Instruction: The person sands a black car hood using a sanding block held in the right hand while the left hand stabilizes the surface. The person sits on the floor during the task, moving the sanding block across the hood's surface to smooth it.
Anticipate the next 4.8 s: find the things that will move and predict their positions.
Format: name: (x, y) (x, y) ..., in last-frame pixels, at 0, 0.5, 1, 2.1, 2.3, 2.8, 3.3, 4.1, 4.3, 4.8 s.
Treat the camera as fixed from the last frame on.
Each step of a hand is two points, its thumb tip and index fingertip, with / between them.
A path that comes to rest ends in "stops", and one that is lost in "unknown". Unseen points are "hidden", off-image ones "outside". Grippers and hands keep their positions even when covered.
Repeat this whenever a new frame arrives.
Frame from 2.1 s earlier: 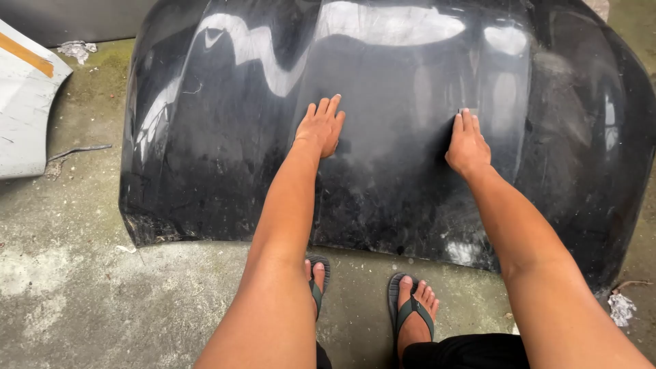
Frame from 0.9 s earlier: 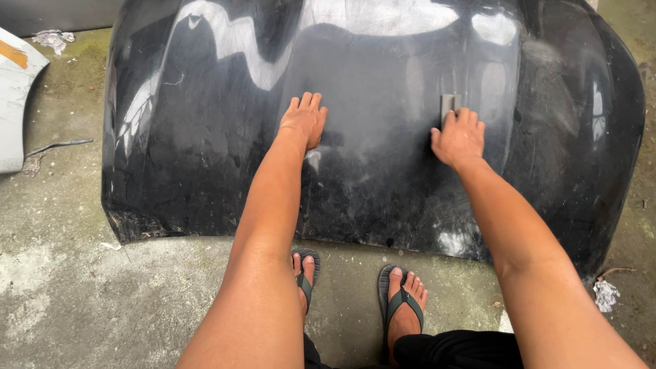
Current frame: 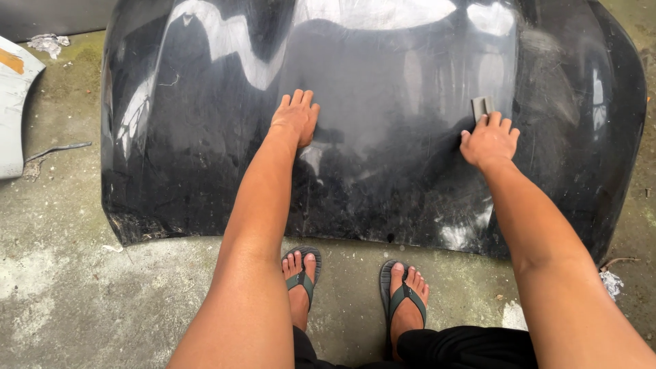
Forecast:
gray sanding block: (481, 111) (330, 135) (314, 137) (317, 147) (314, 152) (309, 139) (323, 109) (452, 104) (416, 98) (328, 83)
left hand: (305, 132)/(310, 113) (296, 113)/(302, 95) (278, 117)/(290, 99) (288, 129)/(295, 94) (285, 123)/(287, 94) (287, 116)/(289, 89) (285, 119)/(291, 92) (282, 132)/(294, 108) (286, 130)/(301, 111) (290, 151)/(301, 115)
right hand: (464, 133)/(486, 120) (338, 164)/(338, 143) (325, 162)/(323, 145) (341, 160)/(326, 148) (340, 159)/(317, 146) (332, 150)/(311, 139) (339, 125)/(329, 114) (446, 126)/(451, 115) (417, 127)/(415, 109) (340, 115)/(332, 91)

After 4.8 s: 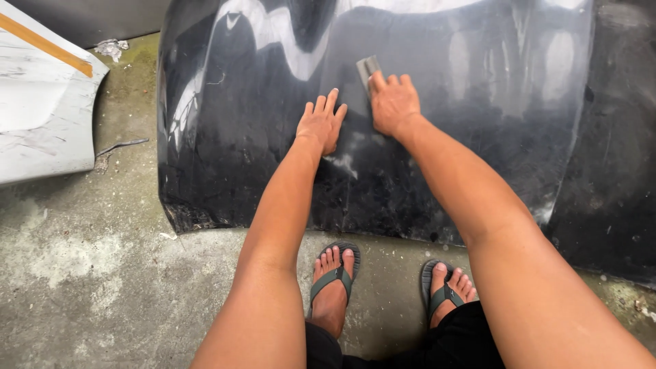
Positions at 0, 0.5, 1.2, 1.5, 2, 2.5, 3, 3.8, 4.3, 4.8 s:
gray sanding block: (370, 74) (371, 101) (515, 98) (388, 108) (511, 95) (398, 125) (484, 96) (413, 125) (400, 116) (402, 113)
left hand: (330, 145)/(341, 108) (314, 140)/(328, 98) (331, 129)/(351, 85) (342, 125)/(365, 86) (349, 130)/(372, 97) (341, 129)/(361, 97) (341, 131)/(357, 97) (373, 127)/(380, 93) (375, 129)/(383, 110) (384, 117)/(388, 109)
right hand: (382, 107)/(374, 83) (397, 122)/(379, 105) (481, 127)/(507, 112) (390, 153)/(389, 117) (490, 135)/(511, 120) (420, 158)/(400, 130) (479, 139)/(489, 124) (433, 118)/(435, 120) (416, 124)/(419, 119) (416, 117)/(421, 117)

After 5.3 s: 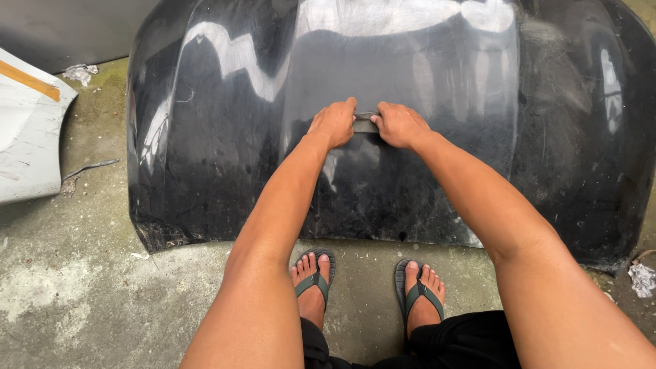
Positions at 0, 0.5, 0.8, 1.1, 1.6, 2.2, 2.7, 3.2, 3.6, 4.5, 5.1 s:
gray sanding block: (366, 122) (364, 122) (373, 121) (400, 123) (400, 123) (394, 132) (388, 139) (382, 128) (381, 130) (384, 130) (390, 120)
left hand: (352, 119)/(351, 116) (348, 119)/(344, 118) (328, 149)/(332, 134) (320, 151)/(326, 136) (317, 154)/(323, 140) (317, 154)/(323, 139) (317, 155)/(323, 140) (317, 154)/(325, 139) (317, 158)/(326, 142) stops
right hand: (375, 120)/(384, 124) (372, 120)/(374, 118) (384, 117)/(392, 116) (409, 128)/(422, 134) (415, 132)/(431, 129) (407, 133)/(409, 128) (404, 146)/(401, 140) (405, 146)/(390, 131) (404, 148)/(388, 133) (405, 153)/(389, 135) (416, 145)/(398, 124)

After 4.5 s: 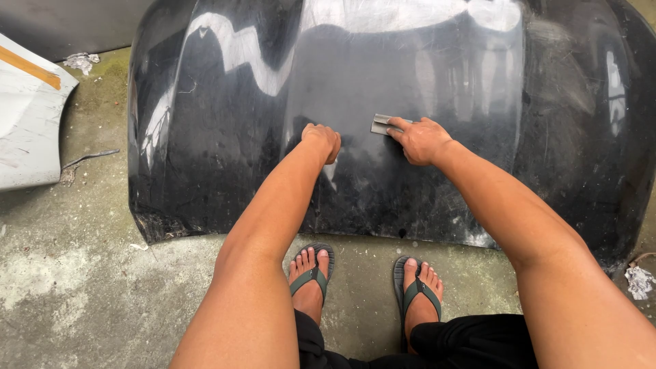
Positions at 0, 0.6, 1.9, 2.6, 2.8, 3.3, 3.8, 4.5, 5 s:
gray sanding block: (386, 125) (393, 116) (473, 106) (460, 109) (441, 109) (385, 124) (414, 104) (442, 133) (414, 122)
left hand: (324, 153)/(328, 143) (321, 153)/(330, 140) (324, 151)/(328, 144) (321, 154)/(330, 143) (321, 153)/(331, 140) (321, 156)/(330, 145) (322, 156)/(329, 145) (323, 154)/(332, 144) (334, 152)/(342, 145)
right hand: (407, 149)/(392, 131) (419, 141)/(402, 120) (468, 134)/(470, 129) (454, 133)/(463, 122) (437, 138)/(445, 122) (413, 152)/(395, 130) (436, 133)/(424, 112) (442, 145)/(451, 139) (416, 140)/(425, 135)

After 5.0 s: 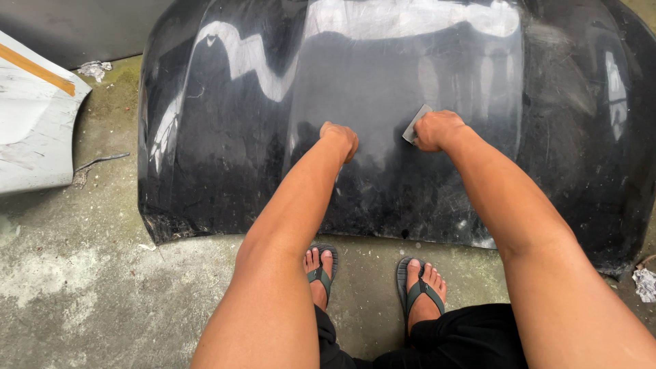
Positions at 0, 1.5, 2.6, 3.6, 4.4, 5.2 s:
gray sanding block: (416, 125) (438, 113) (363, 124) (377, 117) (304, 119) (352, 72)
left hand: (337, 154)/(345, 148) (323, 164)/(336, 144) (347, 131)/(339, 95) (339, 148)/(331, 116) (292, 141)/(277, 114) (280, 143)/(266, 117)
right hand: (418, 143)/(427, 138) (443, 142)/(442, 119) (372, 137)/(368, 125) (378, 146)/(379, 120) (317, 148)/(309, 119) (343, 102)/(356, 75)

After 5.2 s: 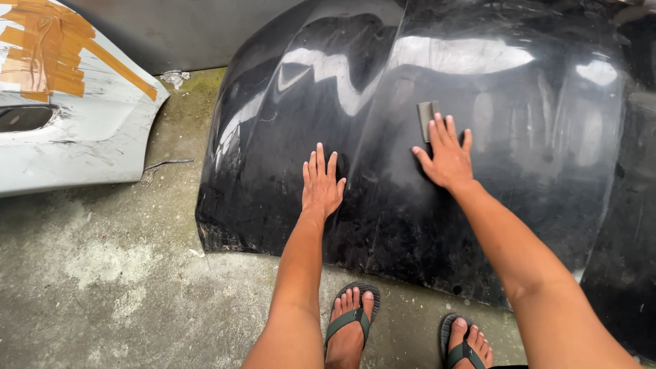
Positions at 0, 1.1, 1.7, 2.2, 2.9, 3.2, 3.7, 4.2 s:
gray sanding block: (428, 121) (485, 141) (426, 151) (512, 110) (507, 114) (511, 108) (492, 122) (501, 118)
left hand: (343, 180)/(334, 153) (394, 165)/(378, 139) (408, 143)/(396, 119) (455, 138)/(448, 108) (468, 143)/(470, 109) (468, 144)/(470, 111) (469, 144)/(471, 110) (470, 152)/(469, 116)
right hand: (414, 150)/(431, 123) (461, 168)/(483, 145) (422, 181)/(428, 154) (491, 138)/(511, 113) (489, 146)/(507, 117) (501, 134)/(512, 111) (486, 148)/(494, 124) (484, 149)/(501, 122)

